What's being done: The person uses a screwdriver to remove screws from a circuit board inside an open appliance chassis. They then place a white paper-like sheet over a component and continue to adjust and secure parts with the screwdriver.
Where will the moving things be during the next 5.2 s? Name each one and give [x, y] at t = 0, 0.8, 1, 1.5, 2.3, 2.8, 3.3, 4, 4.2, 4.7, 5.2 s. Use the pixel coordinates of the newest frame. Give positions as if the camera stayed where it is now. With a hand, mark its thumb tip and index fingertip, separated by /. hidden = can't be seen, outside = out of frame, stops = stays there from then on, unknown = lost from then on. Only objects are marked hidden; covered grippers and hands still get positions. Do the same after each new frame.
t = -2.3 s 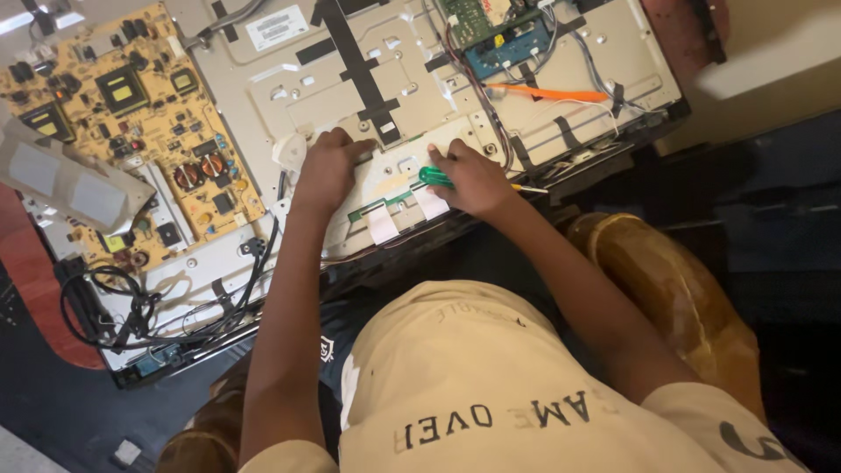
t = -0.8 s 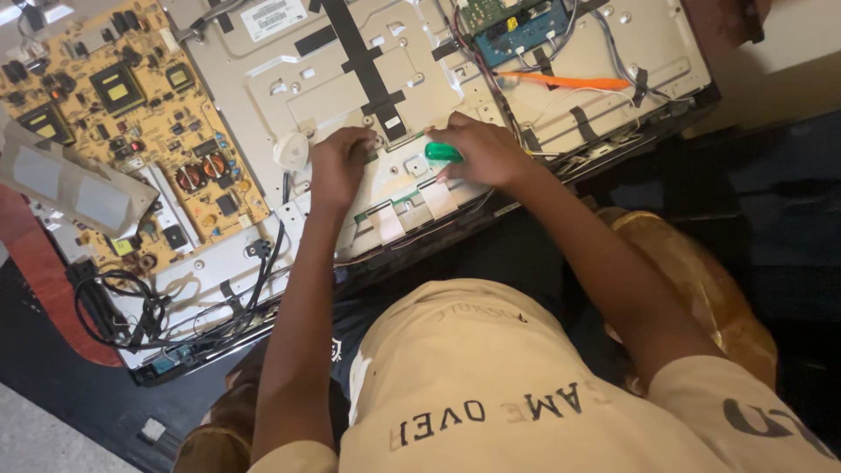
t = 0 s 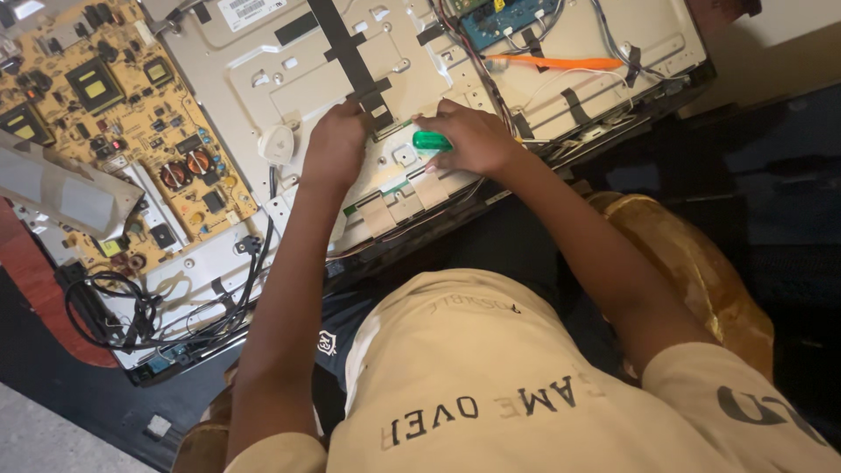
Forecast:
green-handled screwdriver: [434, 141] [392, 78] [409, 71] [419, 85] [388, 80] [376, 82] [371, 81] [358, 85] [344, 84] [344, 93] [355, 113]
left hand: [351, 138]/[365, 127] [362, 133]/[336, 75] [346, 126]/[347, 98] [361, 129]/[363, 114] [364, 126]/[339, 85] [363, 129]/[338, 90] [366, 129]/[342, 89] [364, 129]/[349, 96] [344, 133]/[346, 94] [360, 97]/[349, 77] [368, 107]/[372, 95]
right hand: [434, 172]/[418, 122] [387, 76]/[397, 39] [409, 64]/[413, 33] [419, 87]/[426, 53] [387, 76]/[396, 43] [371, 79]/[378, 47] [361, 81]/[368, 49] [342, 89]/[359, 37] [342, 92]/[329, 62] [354, 106]/[328, 75] [367, 108]/[325, 84]

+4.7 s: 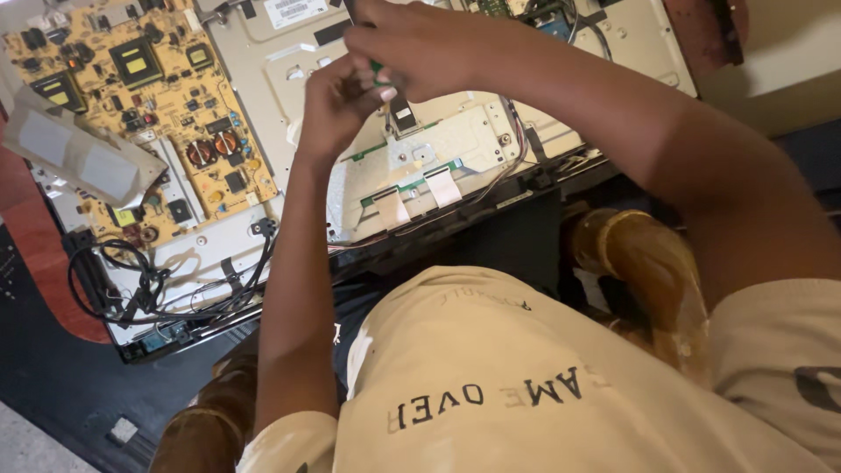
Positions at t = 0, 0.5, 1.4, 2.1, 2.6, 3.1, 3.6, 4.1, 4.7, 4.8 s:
green-handled screwdriver: [384, 79] [388, 103] [392, 104] [388, 106] [405, 104] [390, 95] [393, 95] [395, 90] [394, 113] [400, 110]
left hand: [394, 88]/[385, 69] [399, 101]/[403, 90] [391, 158]/[363, 102] [392, 124]/[389, 105] [402, 177]/[354, 82] [404, 112]/[398, 95] [396, 108]/[399, 81] [385, 102]/[393, 85] [243, 179]/[228, 156] [226, 210]/[212, 196]
right hand: [391, 91]/[371, 60] [399, 99]/[364, 73] [424, 103]/[406, 77] [424, 90]/[397, 76] [430, 91]/[434, 72] [407, 87]/[405, 68] [422, 88]/[391, 57] [429, 68]/[455, 73] [411, 86]/[427, 87] [425, 81]/[439, 83]

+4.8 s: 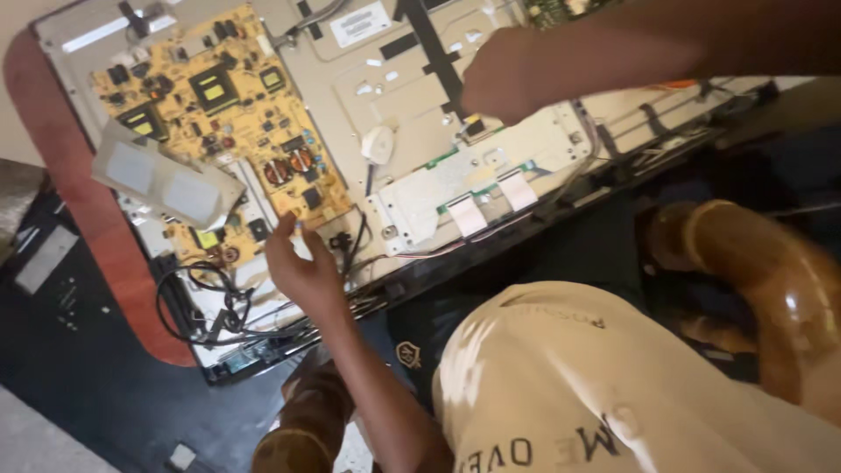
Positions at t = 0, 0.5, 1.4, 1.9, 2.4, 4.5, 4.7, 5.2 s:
green-handled screwdriver: [472, 120] [622, 56] [655, 99] [572, 125] [593, 91] stops
white power plug with black cord: [377, 145] [348, 150] [314, 144] [318, 150] [324, 168] [310, 170] [316, 163] [333, 155]
orange plastic tool: [670, 85] [670, 85] [670, 85] [670, 85] [650, 72] outside outside outside
left hand: [305, 230]/[292, 217] [362, 168]/[342, 170] [317, 189]/[304, 163] [333, 232]/[317, 230] [316, 249]/[303, 254] [314, 213]/[309, 222] [314, 220]/[309, 230] [334, 232]/[326, 231]
right hand: [501, 88]/[514, 89] [630, 82]/[630, 76] [657, 121]/[661, 95] [569, 139]/[568, 118] [627, 95]/[621, 78] outside outside [554, 103]/[561, 91]

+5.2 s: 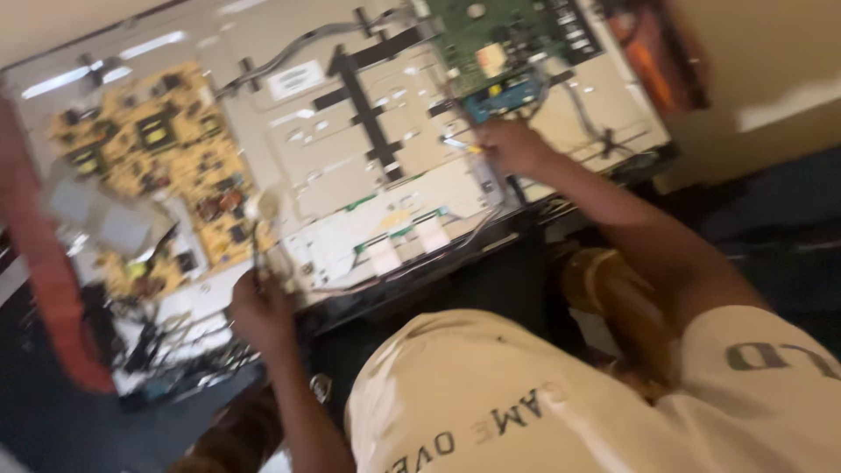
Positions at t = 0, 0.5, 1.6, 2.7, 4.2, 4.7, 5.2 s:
white paper-like sheet with black tape: [105, 217] [105, 217] [88, 181] [398, 175] [408, 212] stops
white power plug with black cord: [263, 205] [258, 212] [335, 236] hidden [252, 196] stops
left hand: [266, 273]/[260, 271] [273, 277]/[261, 266] [129, 206]/[123, 212] [333, 198]/[335, 200] [375, 256]/[352, 222] [371, 261]/[349, 225] [347, 247]/[335, 230]
right hand: [475, 161]/[482, 151] [487, 148]/[483, 133] [356, 251]/[351, 244] [495, 137]/[461, 149] [465, 205]/[475, 178] [463, 205]/[471, 176] [472, 197]/[476, 188]

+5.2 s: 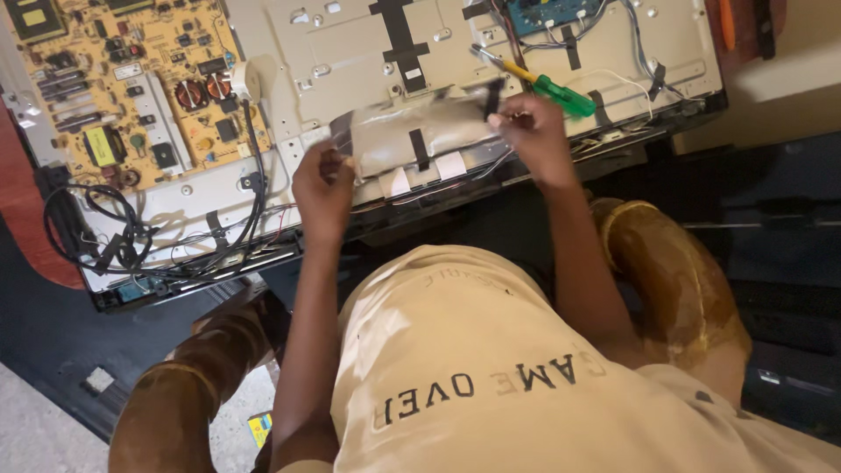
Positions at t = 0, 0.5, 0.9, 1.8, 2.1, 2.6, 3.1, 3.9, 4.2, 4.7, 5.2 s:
white paper-like sheet with black tape: [418, 129] [442, 187] [440, 211] [532, 80] [552, 56] [487, 127] [430, 177] [437, 187] [438, 181] outside outside
left hand: [349, 161]/[338, 140] [357, 222]/[368, 211] [363, 252]/[374, 242] [352, 198]/[318, 143] [352, 190]/[328, 146] [356, 196]/[322, 154] [368, 202]/[361, 194] [377, 234]/[375, 220] [376, 232]/[375, 211] [326, 199]/[317, 182] [262, 128]/[256, 130]
right hand: [493, 124]/[500, 115] [515, 164]/[509, 162] [515, 207]/[509, 200] [570, 162]/[568, 164] [598, 109]/[598, 112] [565, 130]/[560, 131] [519, 168]/[519, 172] [507, 180]/[509, 185] [507, 172]/[508, 175] [669, 61]/[669, 68] [550, 101]/[557, 78]

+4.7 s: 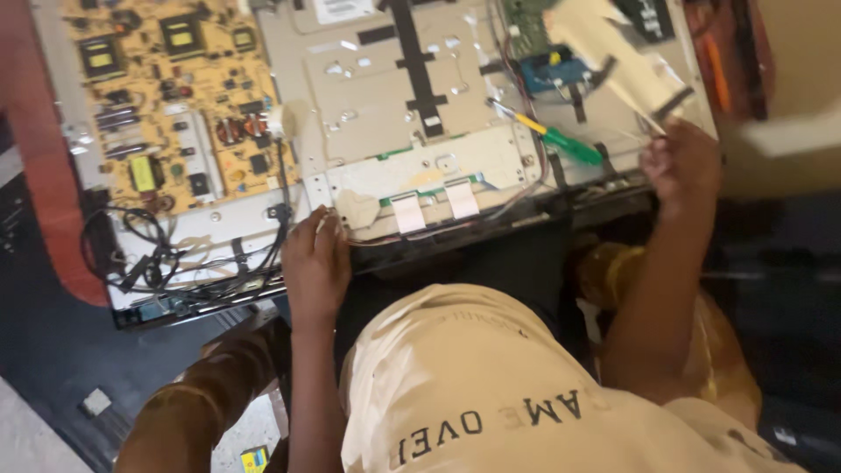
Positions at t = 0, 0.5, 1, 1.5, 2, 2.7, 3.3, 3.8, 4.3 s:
green-handled screwdriver: [551, 135] [542, 135] [511, 151] [468, 141] [437, 132] [392, 115] [405, 80] [417, 75] [416, 78]
white paper-like sheet with black tape: [620, 63] [644, 64] stops
white power plug with black cord: [282, 121] [281, 121] [311, 149] stops
left hand: [343, 232]/[335, 216] [288, 164]/[282, 166] [312, 215]/[294, 188] [416, 168]/[403, 142] [417, 169]/[406, 141] [438, 135]/[429, 107] [432, 115]/[423, 85] [429, 112]/[425, 79] [427, 108]/[422, 90]
right hand: [670, 120]/[670, 126] [557, 150]/[565, 130] [526, 167]/[526, 149] [498, 145]/[494, 131] [494, 139]/[487, 129] [459, 123]/[428, 119] [436, 92]/[423, 62] [444, 86]/[421, 59] [415, 91]/[440, 49]

